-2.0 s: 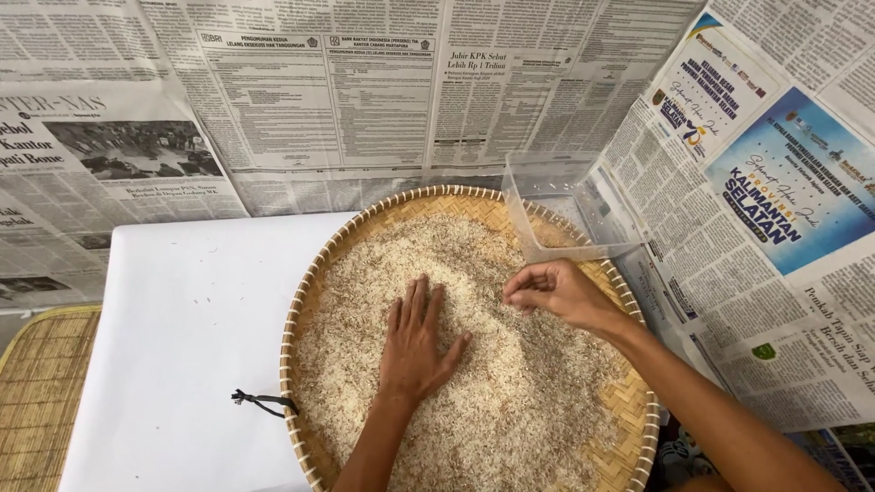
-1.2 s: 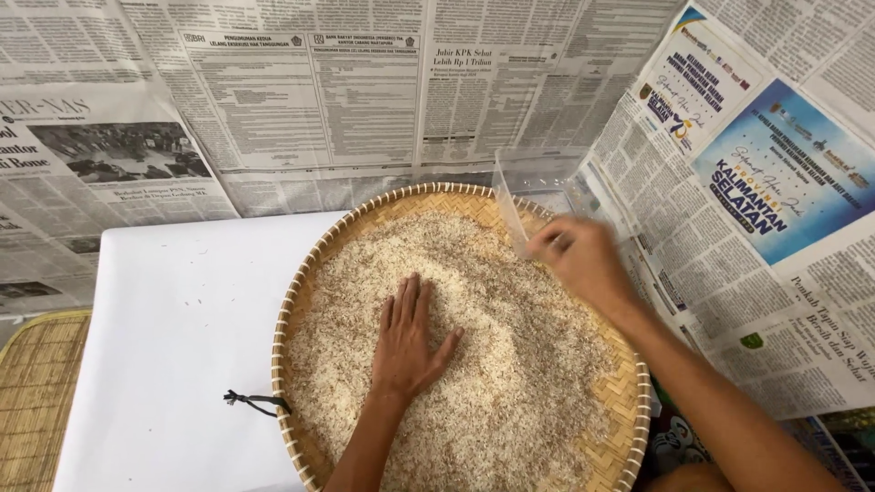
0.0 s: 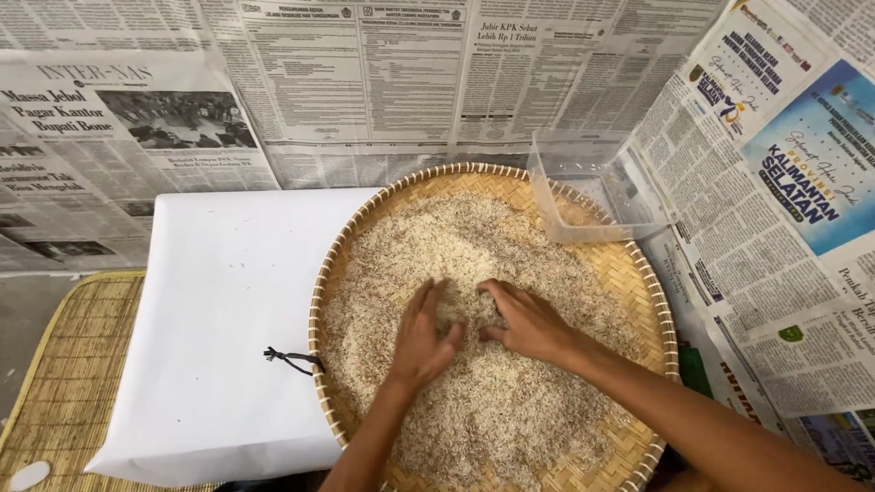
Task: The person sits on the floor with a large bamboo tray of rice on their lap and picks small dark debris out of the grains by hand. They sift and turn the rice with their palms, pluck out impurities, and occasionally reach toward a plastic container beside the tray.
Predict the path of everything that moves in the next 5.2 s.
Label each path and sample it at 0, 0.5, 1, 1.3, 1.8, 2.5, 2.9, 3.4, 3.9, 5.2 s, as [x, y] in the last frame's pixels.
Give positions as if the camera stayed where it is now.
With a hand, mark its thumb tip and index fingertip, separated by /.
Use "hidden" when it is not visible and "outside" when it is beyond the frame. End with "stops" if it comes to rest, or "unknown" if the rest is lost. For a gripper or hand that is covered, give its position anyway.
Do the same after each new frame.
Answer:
left hand: [465, 326]/[446, 281] [428, 281]/[456, 268] [476, 317]/[474, 291] [484, 326]/[473, 298] [482, 327]/[473, 300] [482, 325]/[474, 300] [481, 324]/[475, 299] [519, 323]/[524, 301] [568, 296]/[571, 294] [477, 276]/[492, 270]
right hand: [480, 332]/[481, 293] [517, 308]/[504, 286] [547, 299]/[516, 279] [542, 303]/[512, 284] [555, 295]/[559, 310] [540, 306]/[535, 307] [550, 285]/[545, 282] [599, 232]/[584, 215] [542, 250]/[523, 250] [608, 214]/[612, 221]

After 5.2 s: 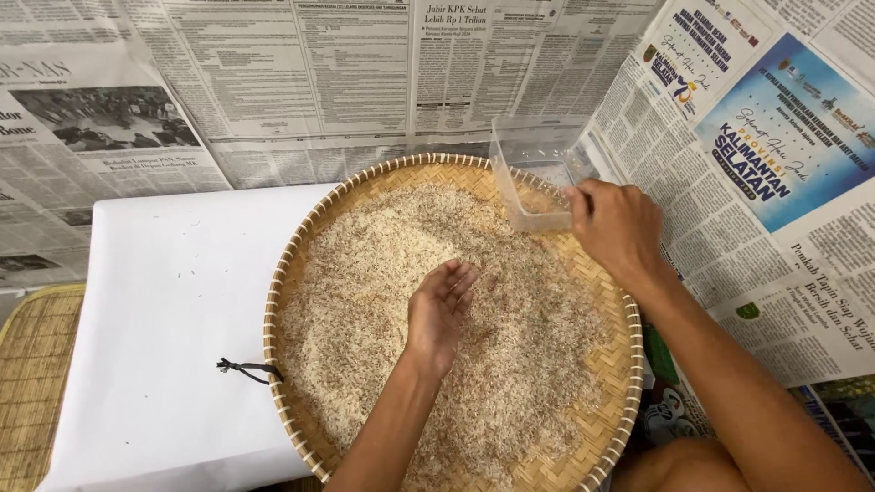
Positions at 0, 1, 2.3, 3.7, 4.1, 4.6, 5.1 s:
left hand: [442, 270]/[459, 262] [390, 267]/[392, 256] [407, 328]/[417, 285] [411, 311]/[419, 292] [411, 310]/[419, 292] [420, 313]/[427, 290] [471, 335]/[451, 292]
right hand: [573, 198]/[577, 204] [447, 386]/[412, 346] [477, 349]/[460, 309] [472, 360]/[465, 361] [486, 320]/[473, 311] [579, 199]/[580, 166] [528, 304]/[521, 302]

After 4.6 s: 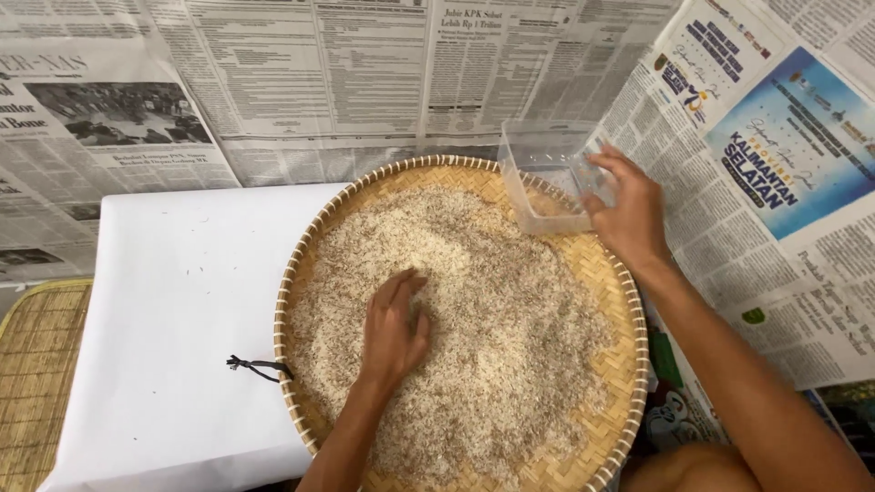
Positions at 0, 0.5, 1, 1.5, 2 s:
left hand: [421, 310]/[429, 287] [472, 333]/[452, 290] [427, 327]/[432, 287] [444, 333]/[437, 287] [451, 334]/[440, 290]
right hand: [582, 200]/[584, 168] [528, 303]/[521, 302] [510, 295]/[503, 290] [565, 204]/[554, 199] [514, 286]/[507, 281]

